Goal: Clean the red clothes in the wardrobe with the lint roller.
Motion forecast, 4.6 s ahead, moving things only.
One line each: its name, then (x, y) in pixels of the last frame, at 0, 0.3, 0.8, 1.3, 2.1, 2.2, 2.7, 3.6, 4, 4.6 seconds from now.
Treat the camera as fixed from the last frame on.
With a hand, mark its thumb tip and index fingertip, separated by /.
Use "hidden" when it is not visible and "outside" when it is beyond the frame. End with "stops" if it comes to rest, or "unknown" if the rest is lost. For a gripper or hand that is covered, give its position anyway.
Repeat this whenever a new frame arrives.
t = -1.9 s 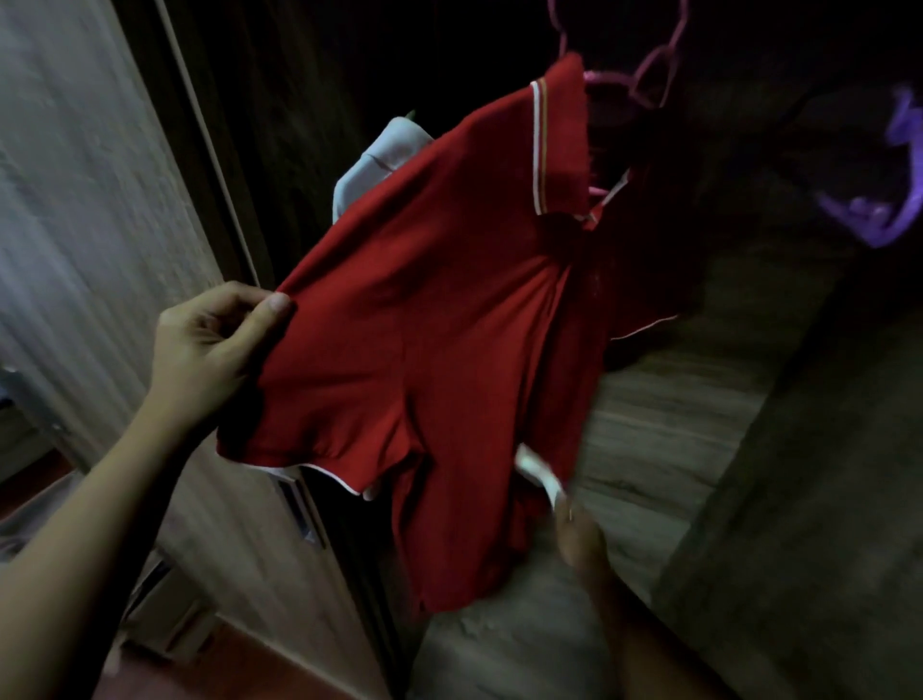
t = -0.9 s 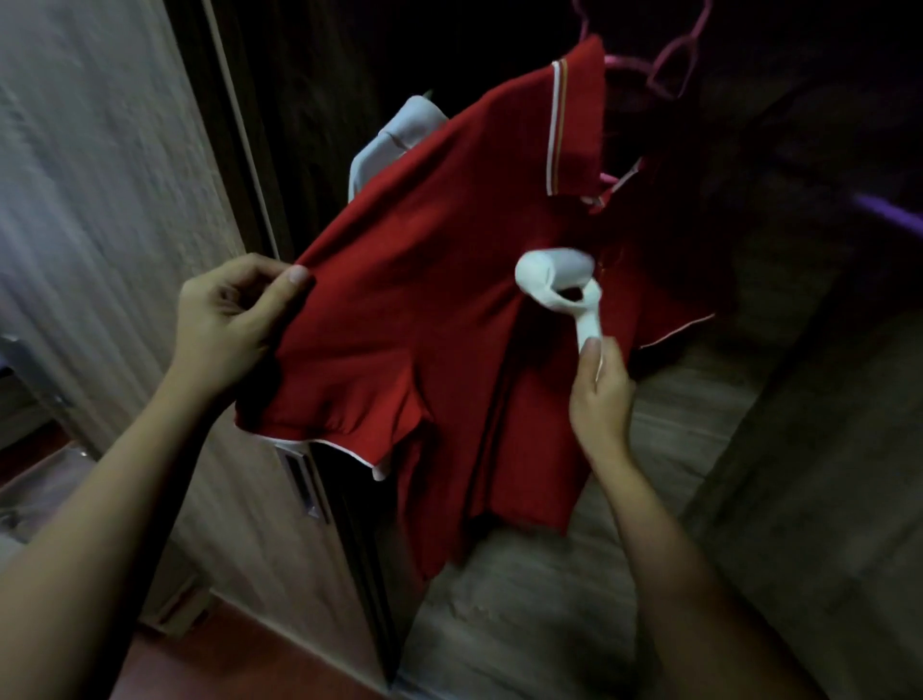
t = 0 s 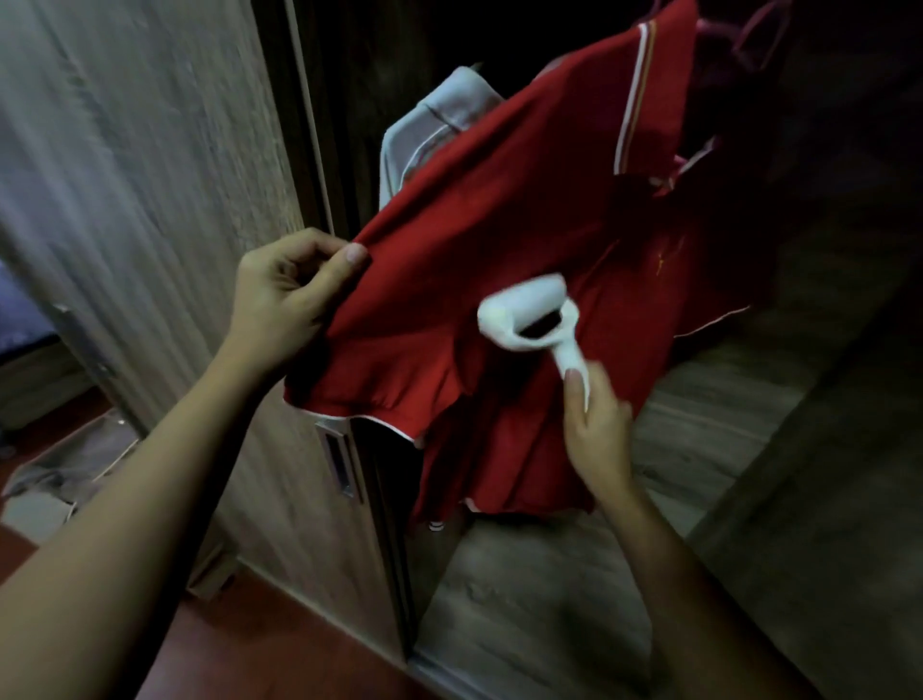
white lint roller: (537, 320) (516, 334) (485, 463) (526, 296) (424, 352) (477, 298) (509, 432) (549, 430) (556, 354) (559, 290)
red polo shirt with white trim: (531, 260) (537, 262) (544, 286) (535, 275) (532, 295) (537, 297) (525, 298) (524, 297) (526, 289) (519, 267)
right hand: (576, 366)/(571, 381) (538, 390)/(536, 397) (509, 482)/(515, 490) (555, 360)/(554, 369) (462, 414)/(453, 444) (531, 353)/(513, 374) (535, 465)/(523, 481) (583, 458)/(570, 475) (567, 408)/(568, 419) (587, 346)/(575, 361)

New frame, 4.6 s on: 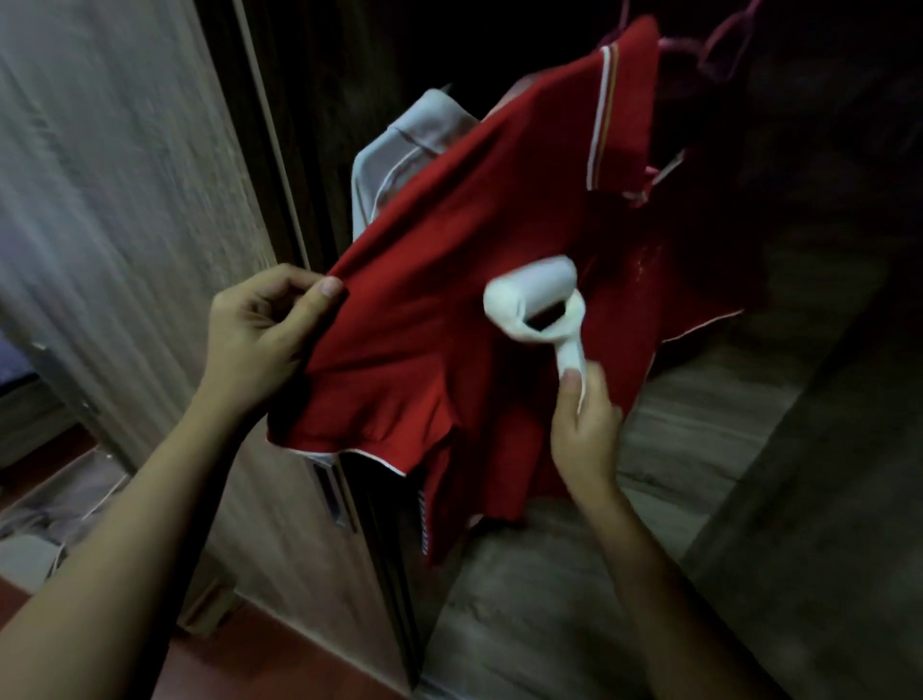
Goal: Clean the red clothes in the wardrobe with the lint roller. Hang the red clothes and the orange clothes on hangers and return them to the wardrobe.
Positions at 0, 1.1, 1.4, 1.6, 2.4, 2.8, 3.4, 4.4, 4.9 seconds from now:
white lint roller: (542, 307) (853, 560) outside hidden hidden hidden hidden hidden hidden
red polo shirt with white trim: (505, 281) (773, 139) stops
left hand: (336, 279)/(345, 297) (576, 449)/(558, 405) outside unknown
right hand: (575, 363)/(564, 377) (860, 665)/(818, 669) outside unknown

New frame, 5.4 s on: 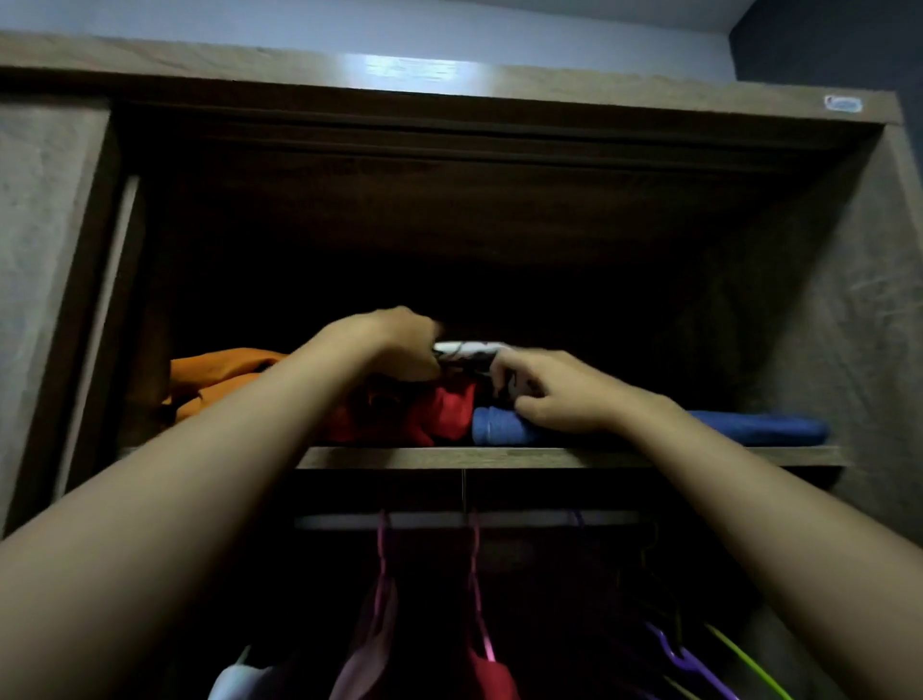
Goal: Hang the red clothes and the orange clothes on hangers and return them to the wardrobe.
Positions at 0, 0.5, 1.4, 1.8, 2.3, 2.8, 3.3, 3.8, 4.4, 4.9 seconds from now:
black and white patterned garment: (464, 352) (473, 365) (642, 392) (642, 398) (662, 395) stops
red polo shirt with yellow trim: (404, 416) (404, 416) (404, 416) (404, 416) (404, 416) (443, 403) (485, 320) (451, 274) hidden hidden
left hand: (440, 367)/(434, 346) (422, 374)/(434, 359) (553, 393)/(593, 382) (542, 397)/(617, 392) (424, 416)/(433, 336) (430, 387)/(442, 341) (444, 247)/(445, 180) (365, 161)/(373, 113) outside/(401, 690) unknown
right hand: (517, 402)/(497, 374) (523, 413)/(500, 380) (716, 371)/(671, 358) (778, 410)/(677, 383) (578, 481)/(543, 349) (531, 478)/(511, 380) (528, 471)/(512, 380) (528, 468)/(520, 373) (615, 617)/(633, 505) unknown

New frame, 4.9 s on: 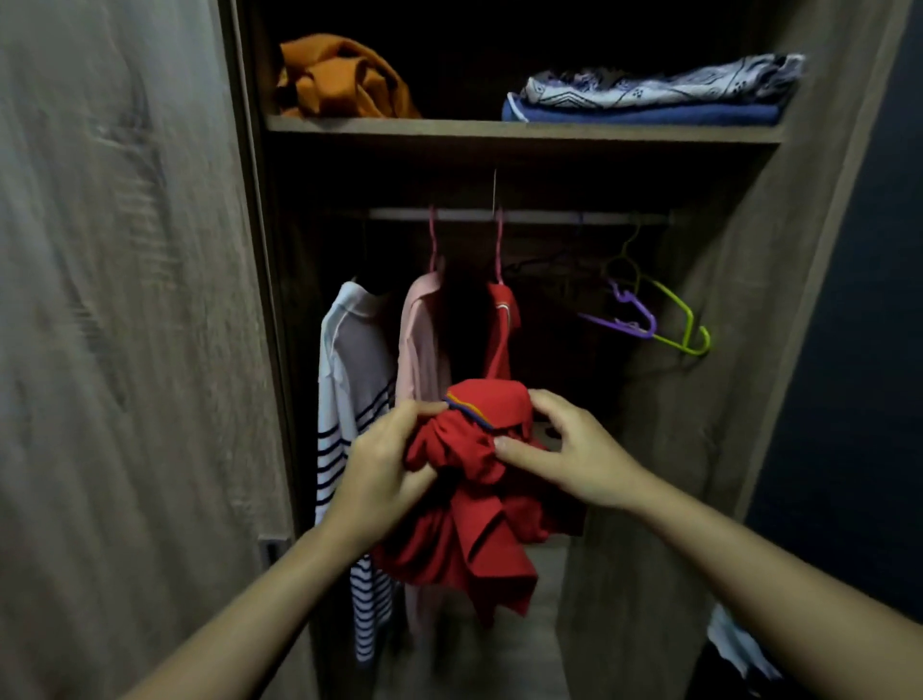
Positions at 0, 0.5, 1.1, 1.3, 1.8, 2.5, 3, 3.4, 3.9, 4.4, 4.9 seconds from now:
red polo shirt with yellow trim: (473, 491) (490, 560) (450, 661) (471, 665) outside (461, 643) (506, 628) (666, 603) (726, 521) (724, 502) (712, 530)
purple plastic hanger: (620, 310) (620, 310) (620, 310) (620, 310) (620, 310) (620, 310) (620, 310) (620, 310) (620, 310) (632, 303) (581, 351)
left hand: (446, 452)/(449, 409) (463, 566)/(454, 518) (464, 485)/(464, 498) (481, 496)/(466, 500) (521, 420)/(532, 399) (383, 389)/(405, 373) (417, 415)/(437, 423) (553, 410)/(560, 404) (618, 297)/(609, 313) (638, 276)/(617, 274) (594, 408)/(583, 358)
right hand: (491, 446)/(488, 408) (521, 470)/(521, 472) (498, 452)/(488, 451) (510, 452)/(510, 449) (526, 449)/(564, 443) (649, 452)/(607, 410) (704, 462)/(635, 448) (705, 426)/(681, 418) (715, 397)/(724, 392) (711, 396)/(722, 391) (710, 395)/(712, 386)

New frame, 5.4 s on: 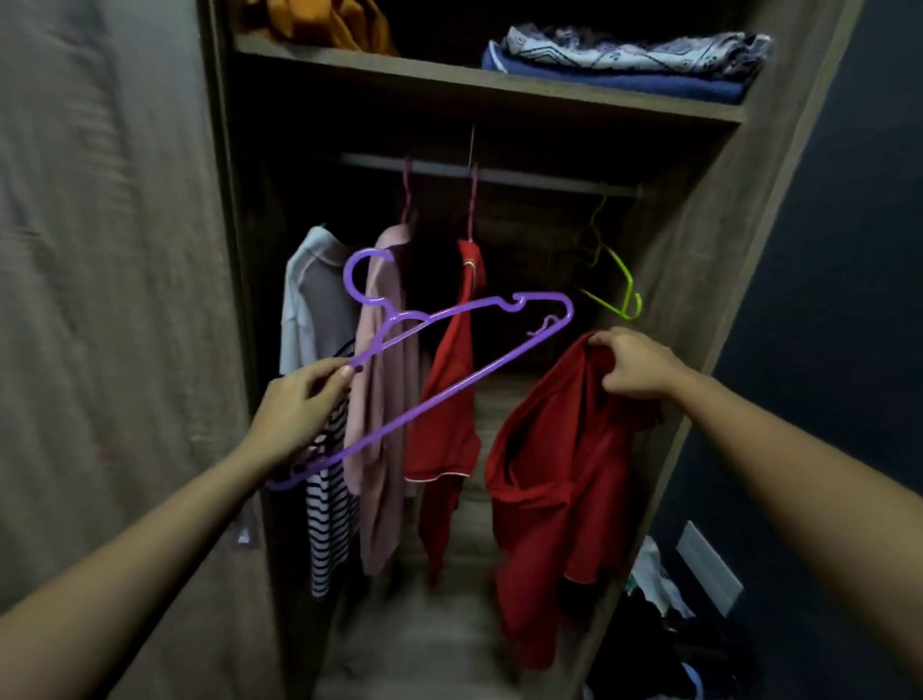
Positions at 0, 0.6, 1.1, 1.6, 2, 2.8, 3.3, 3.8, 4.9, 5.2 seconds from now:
red polo shirt with white trim: (447, 411) (447, 411) (447, 411) (447, 411) (447, 411) (447, 411) (447, 411) (447, 411) (446, 390) (436, 388)
red polo shirt with yellow trim: (560, 483) (482, 582) (521, 592) (445, 608) (396, 577) (380, 574) (396, 566) (376, 546) (562, 400) (538, 375)
purple plastic hanger: (421, 354) (438, 395) (453, 378) (474, 419) (448, 386) (421, 378) (429, 380) (430, 366) (557, 242) (545, 188)
left hand: (350, 367)/(359, 368) (375, 382)/(381, 372) (371, 537)/(396, 487) (415, 526)/(419, 475) (301, 373)/(308, 377) (291, 398)/(290, 382) (305, 387)/(285, 388) (334, 371)/(313, 376) (472, 263)/(441, 253) (466, 263)/(448, 263)
right hand: (604, 382)/(588, 344) (446, 370)/(472, 343) (473, 341)/(503, 332) (485, 389)/(505, 395) (503, 365)/(526, 382) (528, 371)/(514, 358) (538, 371)/(529, 372) (507, 379)/(506, 349) (531, 283)/(539, 266) (521, 236)/(519, 220)

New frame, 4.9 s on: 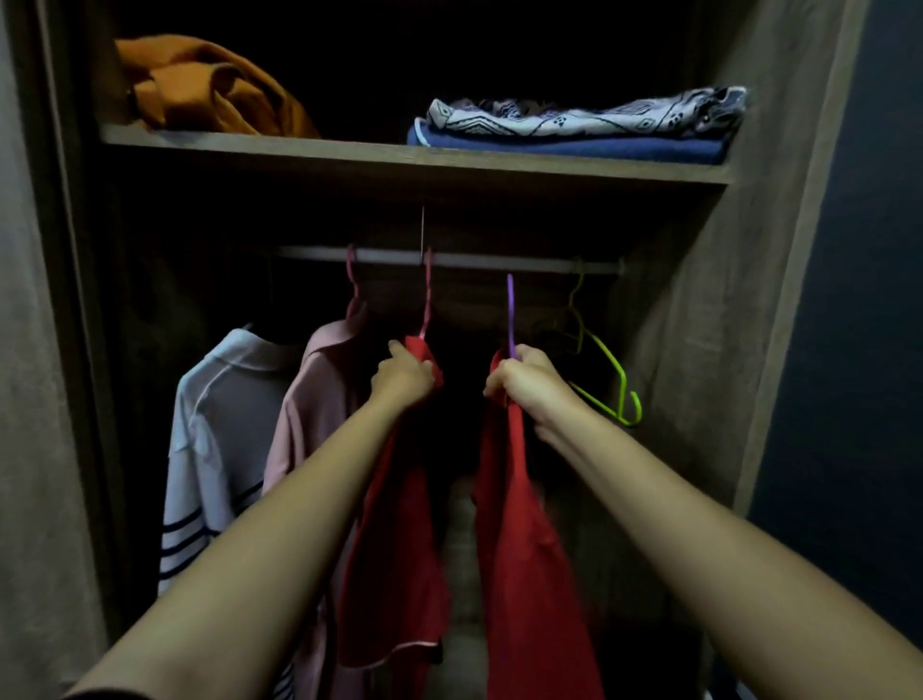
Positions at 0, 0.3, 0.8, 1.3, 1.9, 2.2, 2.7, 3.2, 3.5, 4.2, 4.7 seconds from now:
red polo shirt with white trim: (397, 527) (384, 522) (381, 488) (416, 378) stops
red polo shirt with yellow trim: (531, 570) (505, 516) (482, 485) (508, 365) stops
purple plastic hanger: (511, 339) (498, 272) (507, 258) (497, 284) stops
orange garment: (209, 89) (209, 89) (209, 89) (209, 89) (209, 89) (268, 102) (241, 70) (265, 382) (330, 617) outside outside
left hand: (422, 363)/(387, 351) (416, 362)/(398, 361) (418, 334)/(403, 336) (409, 353)/(387, 338) (291, 81)/(255, 6) (291, 94)/(236, 52) (232, 37)/outside (158, 201)/(220, 244) (224, 488)/(250, 430) (224, 577)/(219, 558) (211, 564)/(228, 566)
right hand: (488, 389)/(494, 368) (477, 328)/(475, 309) (487, 310)/(496, 302) (486, 389)/(515, 321) (415, 203)/(430, 130) (410, 218)/(425, 126) (354, 153)/(416, 14) (233, 313)/(261, 262) (331, 471)/(351, 478) (474, 551)/(465, 586) (456, 605)/(476, 579)

